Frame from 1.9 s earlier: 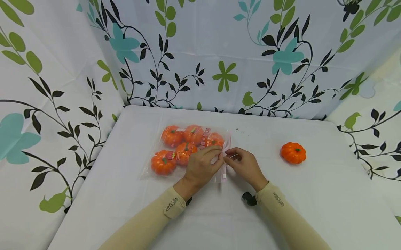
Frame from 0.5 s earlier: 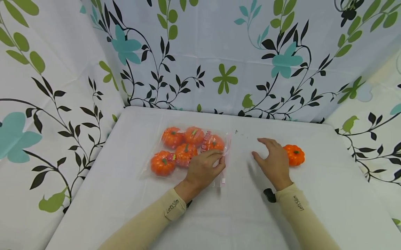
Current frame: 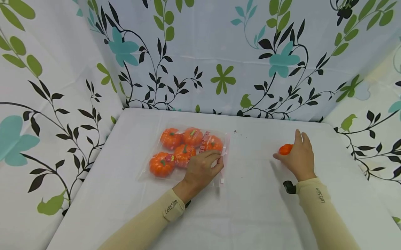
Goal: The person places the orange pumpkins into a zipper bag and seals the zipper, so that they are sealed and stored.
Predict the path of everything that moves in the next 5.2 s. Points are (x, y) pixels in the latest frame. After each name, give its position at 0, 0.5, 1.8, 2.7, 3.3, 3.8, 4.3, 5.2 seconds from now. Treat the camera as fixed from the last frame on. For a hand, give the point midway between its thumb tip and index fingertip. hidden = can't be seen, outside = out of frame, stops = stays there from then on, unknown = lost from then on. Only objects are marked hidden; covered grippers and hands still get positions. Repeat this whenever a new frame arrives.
small orange pumpkin: (288, 150) (290, 153) (275, 153) (234, 158) (228, 162) (226, 164) hidden hidden
right hand: (282, 142) (290, 151) (273, 154) (232, 159) (223, 161) (219, 163) (215, 167) (214, 165)

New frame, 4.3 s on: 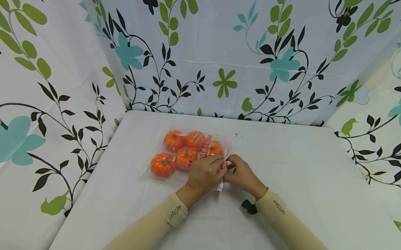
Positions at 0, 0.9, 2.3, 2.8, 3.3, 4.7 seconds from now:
small orange pumpkin: hidden hidden (201, 161) (212, 164) stops
left hand: (220, 163) (221, 163) (221, 164) (223, 161) (227, 158) (227, 185)
right hand: (217, 169) (216, 167) (217, 169) (229, 169) (234, 179) (229, 186)

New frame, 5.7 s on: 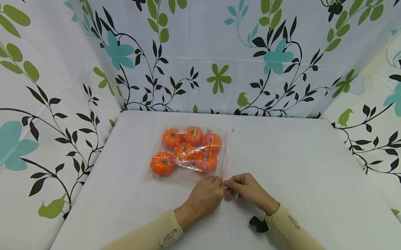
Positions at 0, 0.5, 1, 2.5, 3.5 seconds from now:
left hand: (218, 185) (219, 185) (218, 187) (217, 192) (216, 196)
right hand: (222, 186) (222, 185) (221, 180) (224, 157) (232, 140)

